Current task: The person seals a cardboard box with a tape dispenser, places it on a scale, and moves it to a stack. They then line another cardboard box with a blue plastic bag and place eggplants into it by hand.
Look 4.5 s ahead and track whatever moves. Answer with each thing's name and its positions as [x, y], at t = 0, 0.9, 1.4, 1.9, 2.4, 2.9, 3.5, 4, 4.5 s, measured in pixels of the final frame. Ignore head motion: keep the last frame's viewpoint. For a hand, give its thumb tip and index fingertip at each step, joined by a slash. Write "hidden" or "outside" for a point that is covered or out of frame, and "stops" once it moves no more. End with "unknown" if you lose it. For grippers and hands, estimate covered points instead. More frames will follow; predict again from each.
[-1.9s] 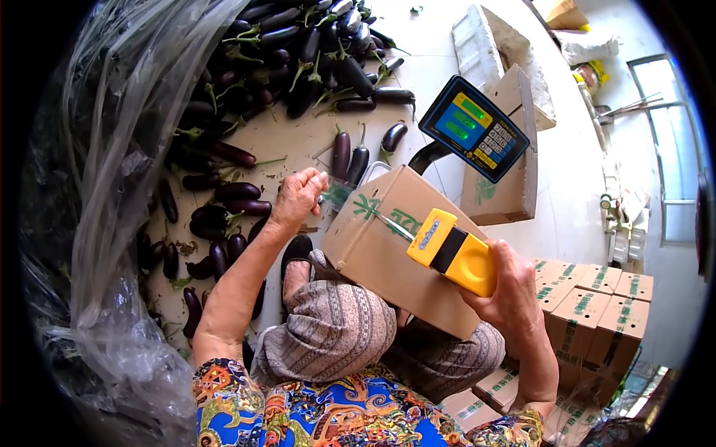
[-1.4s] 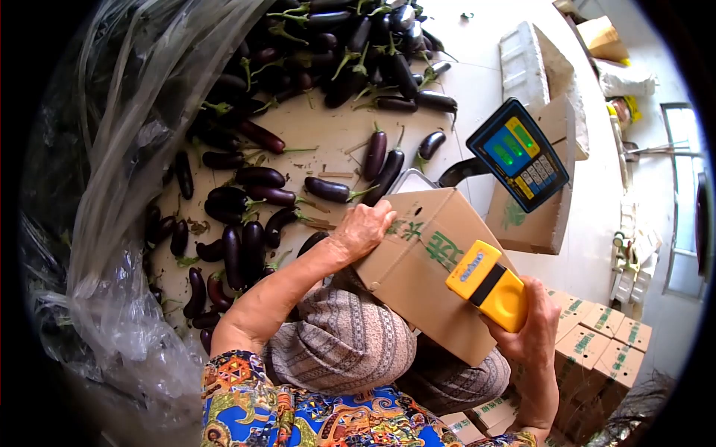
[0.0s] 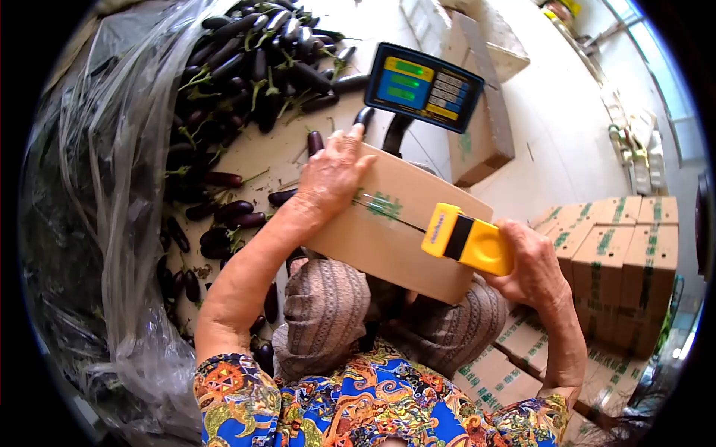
yellow tape dispenser: [468, 240] [477, 264] [478, 266] [466, 269] [458, 267] [449, 258] [479, 249] stops
cardboard box: [392, 223] [434, 228] [439, 226] [444, 228] [453, 229] [465, 223] [428, 222] [374, 204] [452, 274]
left hand: [369, 160]/[354, 128] [424, 185]/[435, 164] [453, 194]/[454, 181] [445, 199]/[453, 176] [447, 199]/[455, 178] [443, 194]/[456, 172] [452, 185]/[451, 159] [278, 139]/[281, 145] [281, 178]/[285, 169]
right hand: [484, 266]/[498, 228] [490, 280]/[506, 256] [492, 283]/[509, 257] [476, 279]/[492, 261] [482, 282]/[491, 268] [456, 265]/[469, 250] [438, 221]/[439, 213] [431, 211]/[418, 213] [471, 294]/[470, 270]

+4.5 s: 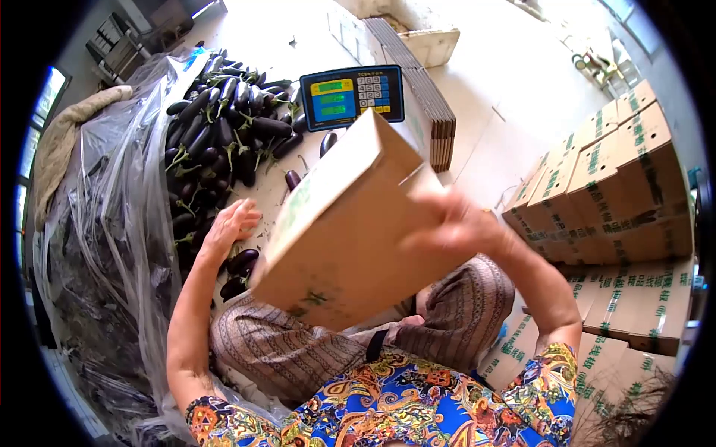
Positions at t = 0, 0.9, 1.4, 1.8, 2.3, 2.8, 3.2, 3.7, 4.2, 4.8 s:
cardboard box: [352, 223] [355, 242] [366, 248] [363, 231] stops
blue plastic bag: hidden hidden hidden hidden [475, 321] [489, 314] [519, 310] [585, 239] [583, 232] [575, 224]
small blue plastic piece: hidden hidden hidden hidden hidden hidden hidden hidden [474, 240] [437, 268]
left hand: [251, 211]/[256, 205] [294, 216]/[297, 211] [309, 223]/[320, 221] [268, 234]/[272, 232] [246, 226]/[249, 226] [265, 220]/[268, 218] [293, 194]/[298, 185] [546, 252]/[536, 224] [485, 231]/[484, 204] [441, 255]/[445, 250]
right hand: [407, 245]/[399, 224] [423, 209]/[425, 206] [405, 221]/[408, 210] [502, 233]/[502, 232] [468, 342]/[475, 340] [496, 334]/[497, 335] [538, 312]/[535, 312] [635, 265]/[628, 256] [660, 217]/[648, 192] [660, 191]/[651, 168]

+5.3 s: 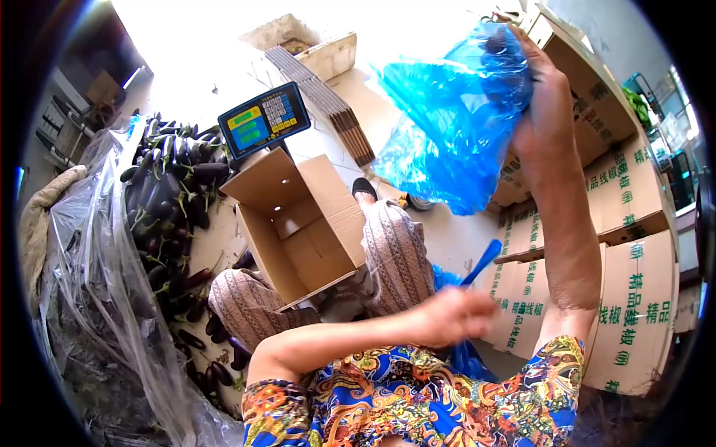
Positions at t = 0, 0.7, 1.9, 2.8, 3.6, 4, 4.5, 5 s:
blue plastic bag: [456, 123] [329, 98] [215, 130] [310, 232] [320, 252] [287, 233] [265, 243] [274, 222]
left hand: [484, 331]/[491, 308] [322, 139]/[300, 101] [133, 106]/[133, 82] [317, 291]/[327, 285] [246, 219]/[254, 218] [186, 218]/[192, 215] [161, 221]/[169, 218] [174, 201]/[178, 197]
right hand: [522, 33]/[496, 18] outside [271, 200]/[267, 193] [310, 199]/[299, 198] [375, 261]/[353, 268] [426, 213]/[413, 198] [297, 209]/[300, 202] [344, 188]/[346, 189]

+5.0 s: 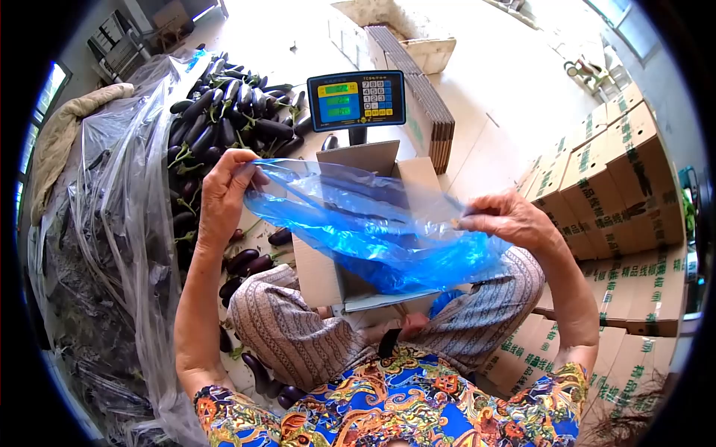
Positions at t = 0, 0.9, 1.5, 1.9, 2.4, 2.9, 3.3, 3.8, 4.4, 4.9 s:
blue plastic bag: [375, 229] [372, 235] [363, 211] [368, 219] [364, 203] [367, 216] [375, 232] [368, 227] [356, 229] [360, 227]
left hand: [250, 162]/[257, 159] [265, 170]/[270, 166] [272, 134]/[273, 132] [295, 165]/[293, 168] [282, 191]/[283, 176] [314, 284]/[313, 282] [317, 342]/[327, 327] [289, 264]/[285, 240] [317, 263]/[322, 244] [303, 261]/[309, 253]
right hand: [466, 221]/[462, 220] [493, 184]/[486, 190] [436, 144]/[436, 149] [422, 154]/[426, 157] [428, 188]/[431, 183] [440, 266]/[437, 262] [425, 307]/[418, 297] [439, 243]/[446, 223] [402, 242]/[413, 231] [346, 261]/[341, 250]

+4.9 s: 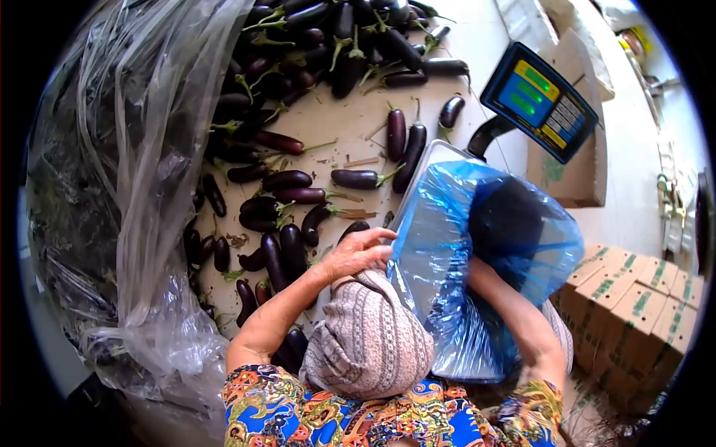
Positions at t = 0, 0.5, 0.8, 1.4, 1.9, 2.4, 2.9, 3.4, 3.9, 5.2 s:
cardboard box: [481, 268] [466, 250] stops
blue plastic bag: [481, 263] [477, 246] [464, 246] stops
long dark purple eggplant: [273, 261] [273, 261] [273, 261] [272, 271] [228, 238] [223, 187] stops
purple eggplant: hidden [261, 326] [261, 326] [261, 326] [261, 326] [261, 326] [242, 310] [230, 267] [471, 244] hidden
left hand: [386, 251]/[393, 239] [310, 264]/[306, 252] [279, 289]/[259, 281] [271, 289]/[274, 275] [219, 261]/[216, 249] [269, 327]/[259, 313] [235, 309]/[231, 301] [235, 285]/[218, 261] [292, 249]/[292, 230] [228, 197]/[215, 187]
right hand: [425, 266]/[422, 246] [462, 294]/[464, 273] [456, 287]/[454, 264] [464, 286]/[461, 270] [455, 287]/[452, 273] [465, 300]/[462, 289] [466, 301]/[464, 294] [443, 267]/[434, 263] [503, 216]/[456, 213] [438, 261]/[438, 265]

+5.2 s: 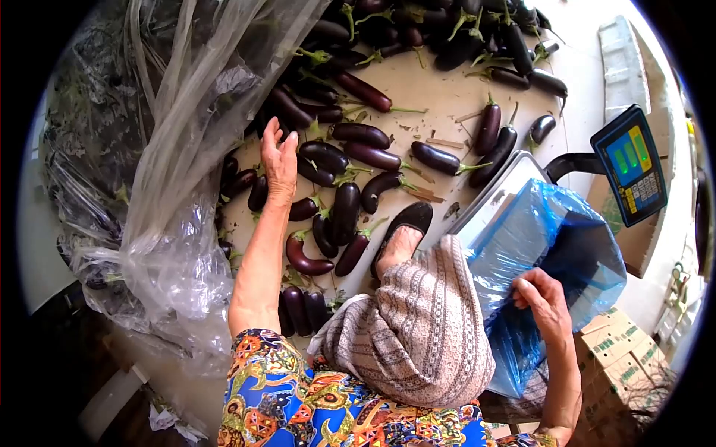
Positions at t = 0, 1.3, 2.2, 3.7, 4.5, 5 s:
plump dark eggplant: [345, 212] [497, 228] hidden hidden hidden hidden
curved dark purple eggplant: [360, 135] [360, 135] [360, 135] [497, 217] [466, 208] [401, 57]
left hand: [297, 134]/[282, 119] [490, 248]/[497, 167] [383, 178]/[384, 166] [502, 261]/[501, 196] [434, 245]/[439, 205] [391, 132]/[396, 103]
right hand: [520, 282]/[514, 285] [528, 307]/[555, 224] [482, 256]/[481, 249] [532, 246]/[517, 212] [485, 216]/[474, 192] [449, 241]/[444, 245]

